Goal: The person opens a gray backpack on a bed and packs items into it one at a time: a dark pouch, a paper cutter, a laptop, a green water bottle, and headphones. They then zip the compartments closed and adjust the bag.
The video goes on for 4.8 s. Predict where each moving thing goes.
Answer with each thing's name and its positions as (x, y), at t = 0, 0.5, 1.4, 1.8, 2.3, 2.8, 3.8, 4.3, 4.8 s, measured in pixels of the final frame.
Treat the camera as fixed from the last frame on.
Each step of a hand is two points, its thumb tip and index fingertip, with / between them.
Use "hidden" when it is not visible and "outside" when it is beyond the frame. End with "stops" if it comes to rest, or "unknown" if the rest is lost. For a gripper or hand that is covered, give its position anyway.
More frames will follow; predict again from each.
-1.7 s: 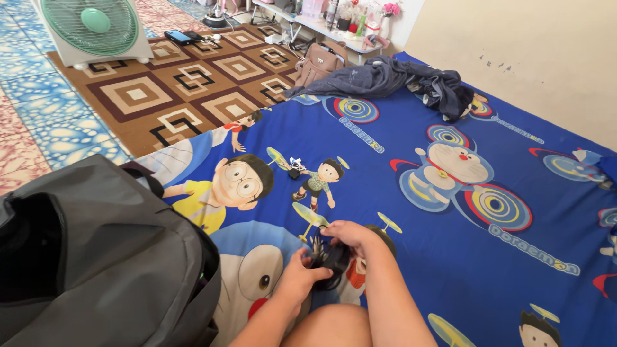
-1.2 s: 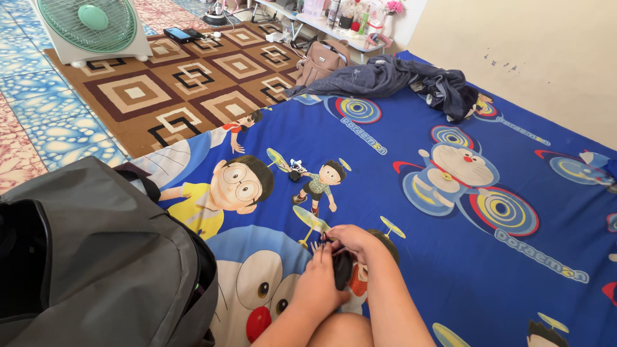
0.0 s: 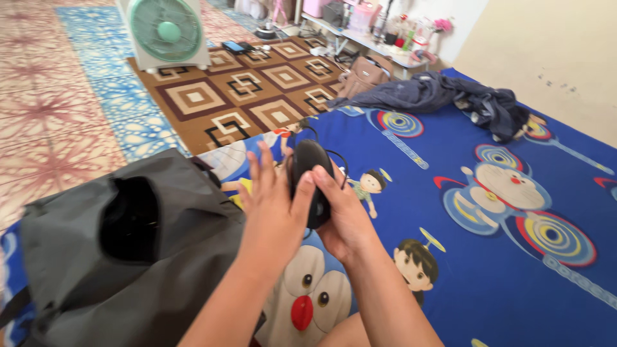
gray backpack: (130, 260) (130, 260) (162, 272) (163, 273) (165, 263) (159, 248) stops
black wired computer mouse: (312, 181) (31, 134) (130, 212) hidden hidden hidden hidden hidden hidden
bunch of keys with a white charm: (338, 175) (338, 175) (338, 175) (338, 175) (338, 175) (338, 175) (339, 182) (308, 166) (182, 137)
left hand: (308, 177)/(285, 149) (65, 158)/(40, 140) (105, 232)/(109, 230) (111, 237)/(115, 237) (118, 232)/(127, 223) (277, 188)/(284, 174) (324, 204)/(322, 199) (285, 155)/(300, 157) (178, 147)/(194, 142)
right hand: (319, 167)/(304, 152) (71, 107)/(85, 102) (155, 219)/(160, 201) (156, 228)/(181, 218) (149, 229)/(149, 224) (331, 158)/(325, 152) (344, 192)/(342, 185) (319, 138)/(311, 136) (219, 119)/(212, 107)

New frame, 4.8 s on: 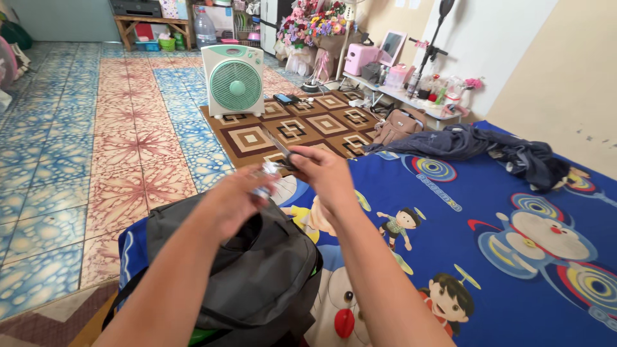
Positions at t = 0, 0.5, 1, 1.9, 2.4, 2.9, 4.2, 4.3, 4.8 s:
gray backpack: (236, 275) (236, 275) (236, 275) (248, 272) (246, 278) (250, 283) (244, 268) (238, 271) (235, 271)
bunch of keys with a white charm: (273, 170) (209, 185) (218, 193) hidden hidden hidden hidden hidden hidden
left hand: (269, 176)/(276, 174) (146, 188)/(164, 168) (141, 193)/(165, 170) (202, 192)/(200, 184) (203, 195)/(204, 183) (211, 203)/(216, 199) (231, 217)/(231, 212) (233, 222)/(235, 212) (243, 254)/(250, 239)
right hand: (297, 158)/(292, 150) (228, 168)/(215, 168) (232, 175)/(218, 181) (249, 235)/(250, 228) (221, 201)/(211, 199) (220, 200)/(222, 201) (236, 216)/(238, 216) (237, 219)/(239, 219) (259, 261)/(261, 261)

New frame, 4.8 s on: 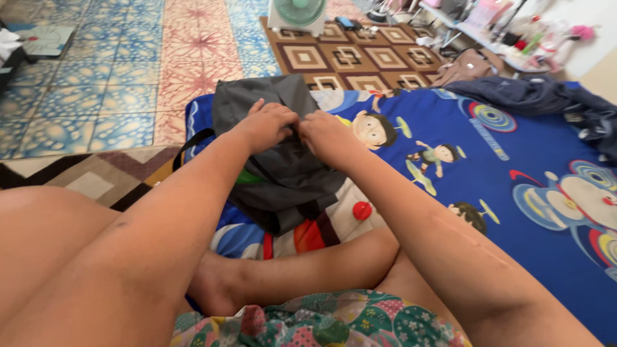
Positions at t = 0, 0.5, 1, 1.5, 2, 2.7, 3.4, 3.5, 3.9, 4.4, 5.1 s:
gray backpack: (280, 154) (274, 151) (283, 156) (288, 154) (286, 151) (281, 150) (274, 145) (275, 148) (269, 148) (264, 153) (261, 150)
green water bottle: (248, 177) (248, 177) (246, 179) (351, 161) (357, 160) (357, 160) (357, 160) (357, 164) (236, 163) stops
left hand: (290, 136)/(299, 125) (239, 130)/(236, 118) (238, 161)/(235, 151) (241, 176)/(242, 179) (231, 168)/(234, 175) (238, 149)/(226, 144) (298, 192)/(306, 185) (306, 196)/(314, 182) (319, 188)/(328, 176) (298, 215)/(314, 196) (327, 134)/(329, 129)
right hand: (304, 141)/(307, 141) (307, 153)/(310, 149) (233, 171)/(248, 149) (228, 170)/(223, 168) (235, 189)/(230, 184) (324, 188)/(311, 176) (352, 175)/(362, 148) (355, 176)/(366, 160) (341, 159)/(343, 154) (326, 136)/(319, 126) (332, 140)/(328, 138)

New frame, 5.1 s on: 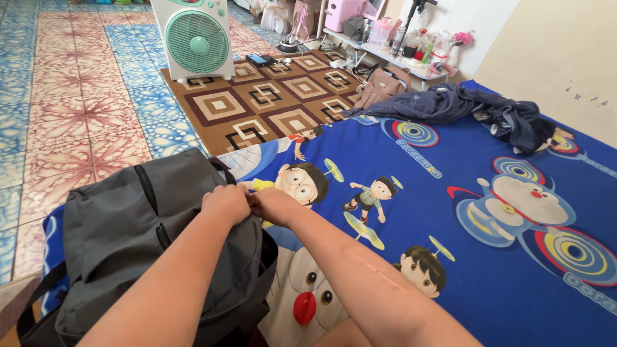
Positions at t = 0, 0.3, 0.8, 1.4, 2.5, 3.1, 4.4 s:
gray backpack: (164, 251) (163, 249) (162, 259) (158, 255) (166, 255) (163, 252) (167, 264)
left hand: (245, 204)/(247, 196) (244, 208)/(255, 204) (268, 227)/(274, 230) (264, 240)/(267, 246) (254, 291)/(257, 279) (235, 286)/(240, 281) (153, 328)/(146, 318)
right hand: (253, 211)/(249, 207) (263, 207)/(261, 207) (291, 240)/(287, 242) (285, 282)/(281, 282) (272, 283)/(274, 300) (267, 281)/(273, 290) (274, 277)/(277, 290)

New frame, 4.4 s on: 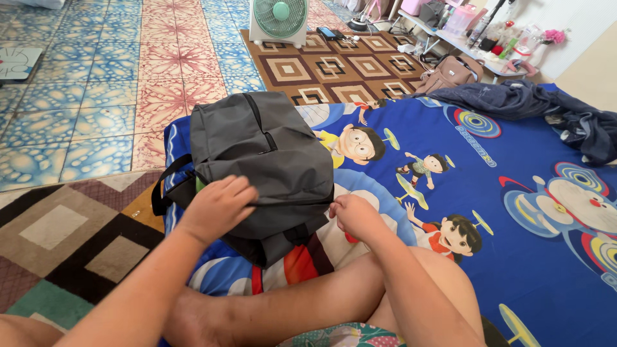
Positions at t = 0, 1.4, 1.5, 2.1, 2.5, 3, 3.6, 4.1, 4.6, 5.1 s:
left hand: (251, 210)/(250, 201) (275, 225)/(271, 221) (273, 225)/(269, 222) (265, 225)/(264, 211) (257, 223)/(256, 214) (239, 211)/(234, 210) (210, 207)/(208, 209) (198, 186)/(196, 189) (194, 173)/(192, 174) (196, 173)/(193, 171)
right hand: (335, 206)/(334, 219) (325, 209)/(331, 216) (318, 214)/(325, 220) (271, 218)/(278, 224) (262, 221)/(273, 220) (278, 220)/(281, 212) (232, 221)/(246, 204) (237, 227)/(249, 224) (236, 234)/(248, 232) (235, 237)/(245, 231)

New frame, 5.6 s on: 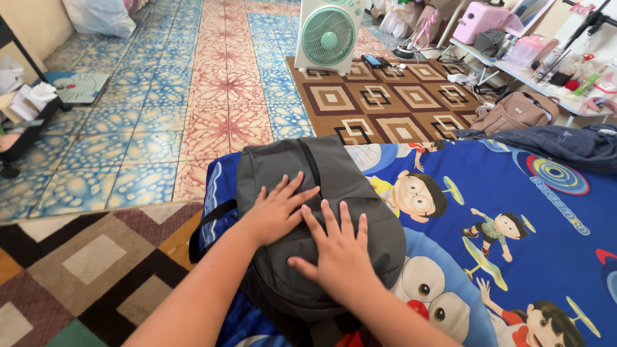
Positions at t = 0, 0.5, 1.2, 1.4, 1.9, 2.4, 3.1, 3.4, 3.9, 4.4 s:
gray backpack: (316, 231) (320, 228) (320, 227) (317, 220) (301, 215) (322, 229) (312, 228) (310, 236) (295, 247) (295, 243)
left hand: (305, 210)/(317, 188) (283, 151)/(285, 131) (268, 149)/(259, 161) (240, 159)/(233, 173) (209, 222)/(207, 238) (271, 193)/(253, 173) (259, 213)/(246, 186) (237, 210)/(222, 206) (210, 208)/(211, 214) (208, 206)/(207, 211)
right hand: (289, 259)/(305, 205) (273, 274)/(291, 227) (270, 267)/(262, 254) (319, 287)/(294, 274) (391, 232)/(360, 200) (372, 177)/(370, 155) (386, 174)/(400, 161) (388, 197)/(393, 195) (388, 217)/(391, 225) (402, 207)/(404, 219)

